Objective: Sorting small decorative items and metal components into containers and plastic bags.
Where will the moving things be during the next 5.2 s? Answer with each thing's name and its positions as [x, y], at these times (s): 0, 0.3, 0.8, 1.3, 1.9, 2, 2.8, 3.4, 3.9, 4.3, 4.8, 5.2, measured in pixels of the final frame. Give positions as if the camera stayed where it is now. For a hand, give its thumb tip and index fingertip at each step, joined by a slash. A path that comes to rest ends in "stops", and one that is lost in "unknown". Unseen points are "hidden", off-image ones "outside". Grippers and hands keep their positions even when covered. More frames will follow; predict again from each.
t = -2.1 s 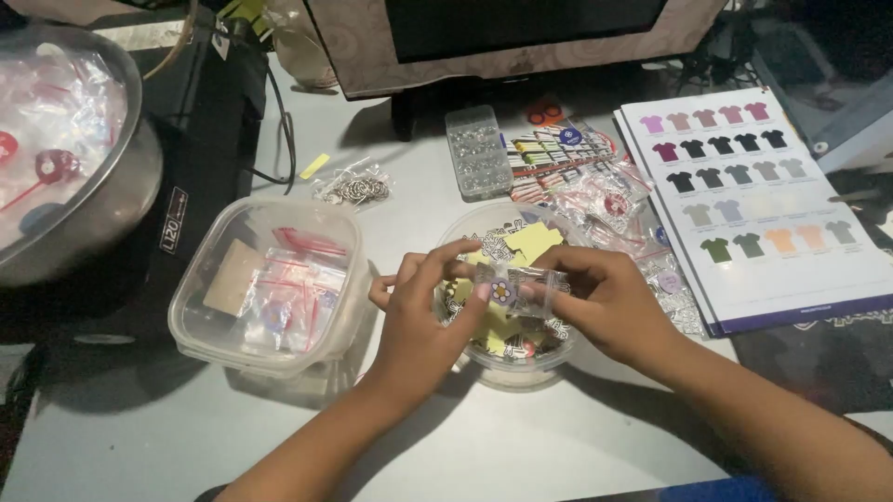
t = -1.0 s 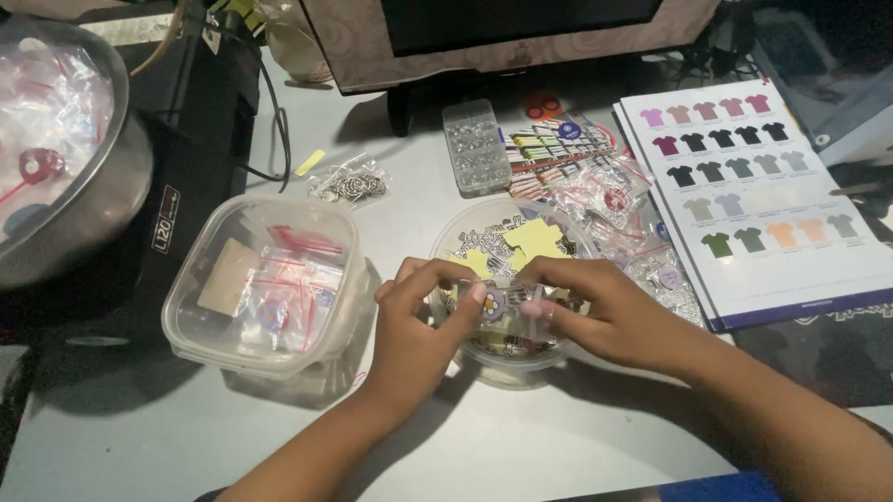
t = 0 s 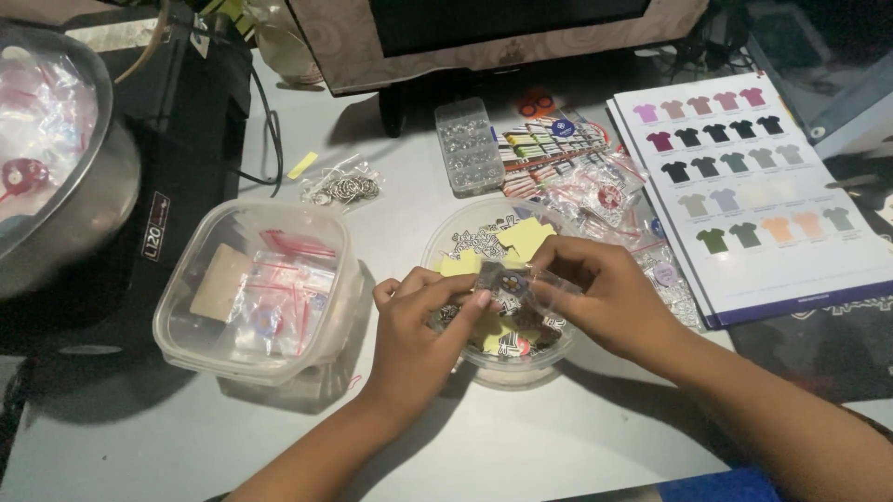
clear zip bag with purple flower pin: [513, 286] [511, 285] [508, 313] [458, 284] [458, 283] [458, 285] [484, 296] [492, 301] [505, 316] [506, 319] [496, 316] [493, 308]
black-and-white logo sticker: hidden hidden hidden hidden [520, 274] [534, 243] [528, 272] [521, 269] [525, 287] [521, 303] [512, 305] hidden
left hand: [487, 302]/[484, 286] [483, 302]/[482, 291] [516, 332]/[517, 277] [487, 295]/[465, 254] [493, 300]/[473, 268] [493, 298]/[472, 269] [499, 307]/[480, 267] [511, 314]/[490, 268] [530, 332]/[503, 285] [535, 326]/[505, 286] [529, 328]/[496, 282] [533, 336]/[486, 262]
right hand: [524, 289]/[533, 291] [525, 292]/[516, 282] [514, 301]/[502, 267] [503, 294]/[500, 272] [535, 261]/[548, 262] [551, 237]/[548, 233] [518, 292]/[514, 269] [518, 298]/[506, 258] [519, 308]/[506, 306] [518, 305]/[503, 301] [509, 301]/[493, 290] [513, 297]/[521, 291]

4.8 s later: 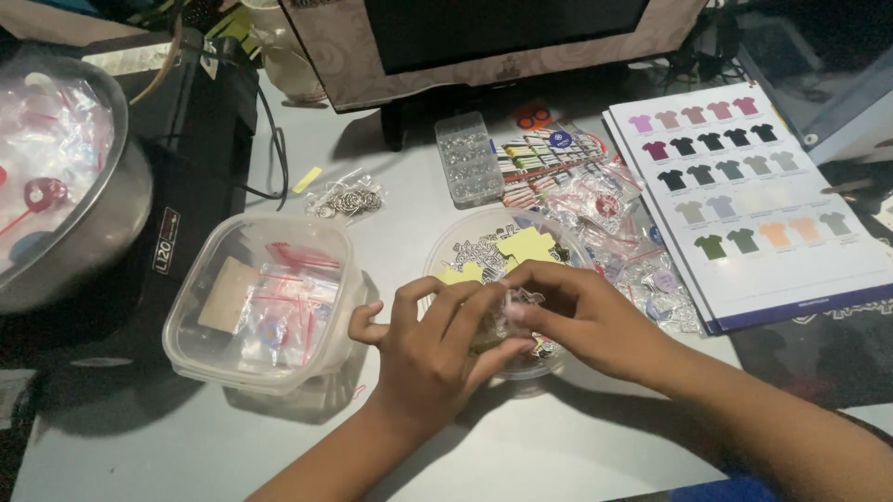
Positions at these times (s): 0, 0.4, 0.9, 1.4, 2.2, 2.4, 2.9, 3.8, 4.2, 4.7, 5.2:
clear zip bag with purple flower pin: [495, 325] [492, 317] [491, 290] [497, 294] [511, 306] [514, 308] [514, 309] [527, 325] [526, 327] [487, 291] [478, 285]
left hand: [528, 336]/[494, 291] [531, 345]/[484, 272] [475, 299]/[470, 272] [480, 303]/[469, 281] [494, 314]/[491, 293] [496, 317]/[488, 294] [494, 314]/[488, 299] [507, 328]/[503, 321] [507, 326]/[502, 321] [464, 293]/[458, 281] [462, 293]/[451, 283]
right hand: [507, 310]/[492, 299] [512, 306]/[520, 300] [522, 288]/[526, 287] [520, 298]/[527, 283] [522, 300]/[530, 298] [520, 294]/[537, 296] [524, 317]/[520, 303] [518, 325]/[533, 316] [520, 332]/[530, 322] [525, 293]/[507, 283] [517, 296]/[510, 293]

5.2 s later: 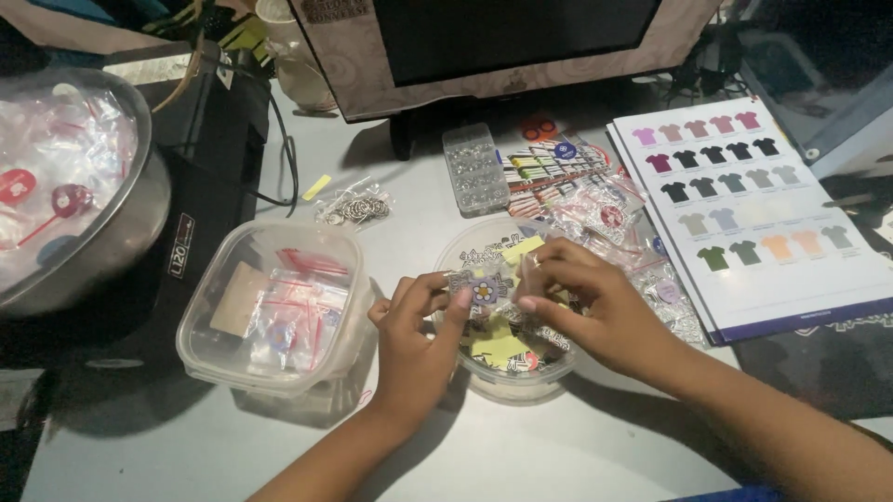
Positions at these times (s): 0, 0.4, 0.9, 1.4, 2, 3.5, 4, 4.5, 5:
clear zip bag with purple flower pin: [484, 291] [491, 296] [493, 297] [512, 286] [503, 281] [595, 221] stops
left hand: [469, 300]/[457, 290] [488, 312]/[464, 289] [494, 316]/[474, 295] [489, 311]/[481, 312] [475, 299]/[460, 275] [295, 282]/[285, 274] [324, 310]/[283, 255] [316, 310]/[316, 281] [318, 265]/[315, 266]
right hand: [523, 303]/[516, 300] [523, 301]/[521, 288] [536, 285]/[524, 263] [551, 267]/[555, 262] [540, 272]/[539, 260] [547, 379]/[550, 345] [552, 349]/[552, 362] [553, 361]/[550, 360] [546, 350]/[550, 359]

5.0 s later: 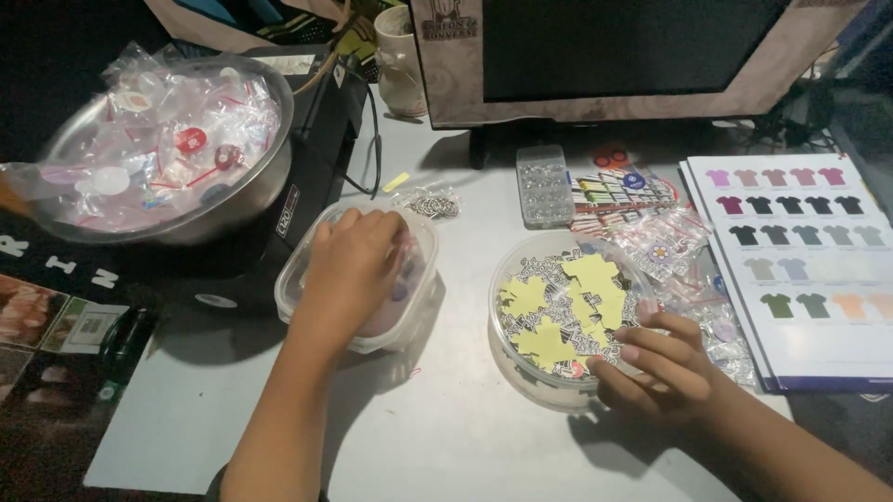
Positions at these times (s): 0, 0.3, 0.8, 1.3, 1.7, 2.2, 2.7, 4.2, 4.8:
clear zip bag with dark blue pin: [400, 279] [399, 281] [478, 246] [566, 340] [558, 348] [563, 345] [560, 345] stops
left hand: [400, 246]/[397, 247] [390, 227]/[396, 220] [471, 262]/[482, 250] [568, 338]/[557, 330] [565, 332]/[559, 332] [556, 329]/[551, 328] [570, 344]/[563, 341] [578, 337]/[563, 299] [569, 340]/[567, 314]
right hand: [599, 357]/[602, 364] [598, 362]/[599, 362] [588, 342]/[590, 345] [559, 370]/[570, 327] [571, 345]/[568, 334] [584, 327]/[577, 325] [569, 348]/[575, 328] [573, 363]/[568, 319] [567, 354]/[559, 335]

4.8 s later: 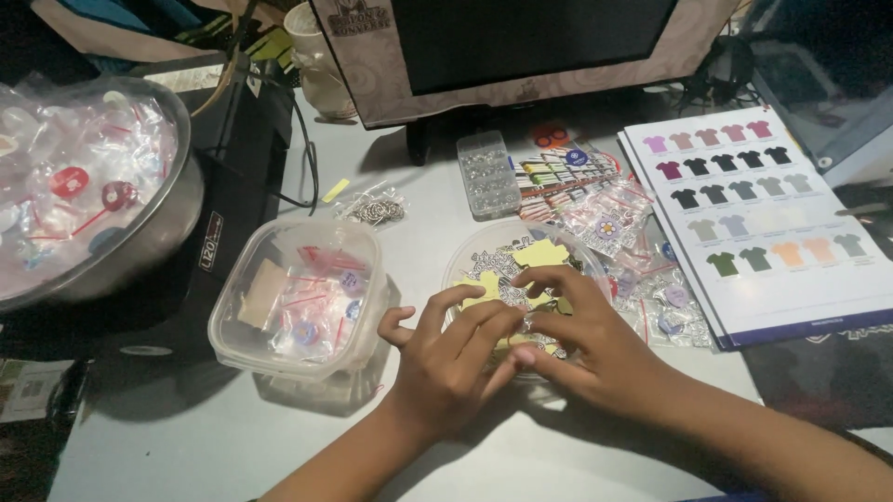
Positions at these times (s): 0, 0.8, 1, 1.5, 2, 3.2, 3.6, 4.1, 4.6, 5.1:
clear zip bag with dark blue pin: [508, 342] [468, 313] [467, 319] [475, 310] [472, 312] [498, 322] [499, 325] [519, 339] [526, 354] [515, 346]
black-and-white logo sticker: hidden hidden hidden hidden [567, 284] [532, 295] [530, 306] [543, 313] [548, 322] hidden
left hand: [519, 340]/[513, 313] [490, 317]/[476, 278] [497, 325]/[483, 282] [505, 323]/[489, 271] [502, 323]/[487, 273] [522, 320]/[499, 284] [521, 321]/[502, 286] [533, 341]/[525, 301] [546, 350]/[536, 315] [541, 340]/[526, 305]
right hand: [520, 353]/[512, 333] [514, 329]/[520, 312] [518, 333]/[519, 317] [522, 330]/[530, 317] [557, 283]/[559, 270] [537, 305]/[529, 287] [537, 306]/[522, 304] [531, 320]/[524, 312] [531, 333]/[543, 326] [525, 334]/[530, 338]

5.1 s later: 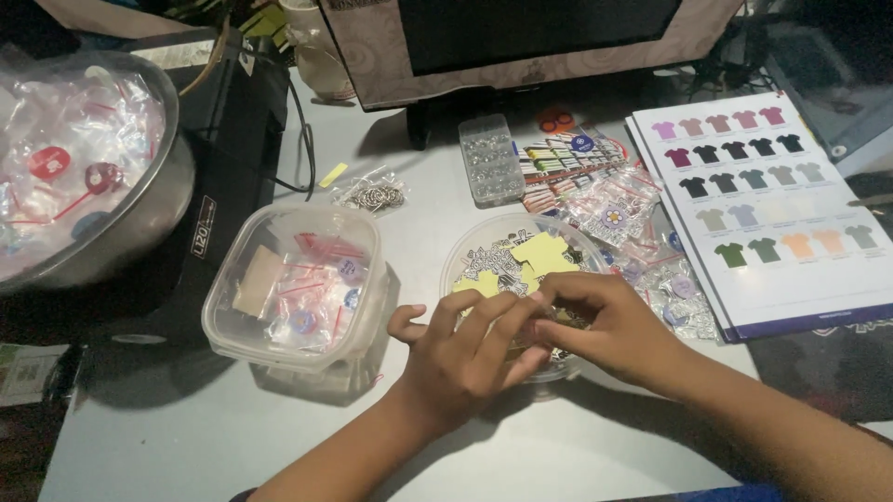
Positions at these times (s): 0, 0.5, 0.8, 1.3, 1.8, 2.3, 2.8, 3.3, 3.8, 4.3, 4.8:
clear zip bag with dark blue pin: [519, 339] [516, 332] [521, 339] [486, 308] [485, 307] [505, 319] [514, 327] [512, 328] [507, 322] [522, 345] [515, 336]
black-and-white logo sticker: hidden hidden hidden hidden [543, 288] [571, 301] [558, 293] [554, 294] [540, 291] [546, 323] [538, 324]
left hand: [547, 333]/[533, 297] [540, 330]/[526, 291] [546, 344]/[539, 296] [525, 325]/[500, 265] [518, 325]/[498, 269] [524, 330]/[518, 281] [536, 339]/[525, 293] [545, 342]/[521, 291] [533, 331]/[511, 284] [546, 349]/[533, 310] [547, 340]/[524, 299]
right hand: [529, 326]/[534, 331] [533, 322]/[520, 324] [533, 324]/[540, 327] [528, 318]/[528, 295] [555, 284]/[559, 280] [543, 312]/[552, 253] [536, 304]/[552, 296] [534, 307]/[554, 301] [540, 312]/[527, 268] [536, 338]/[547, 327] [532, 322]/[530, 323]

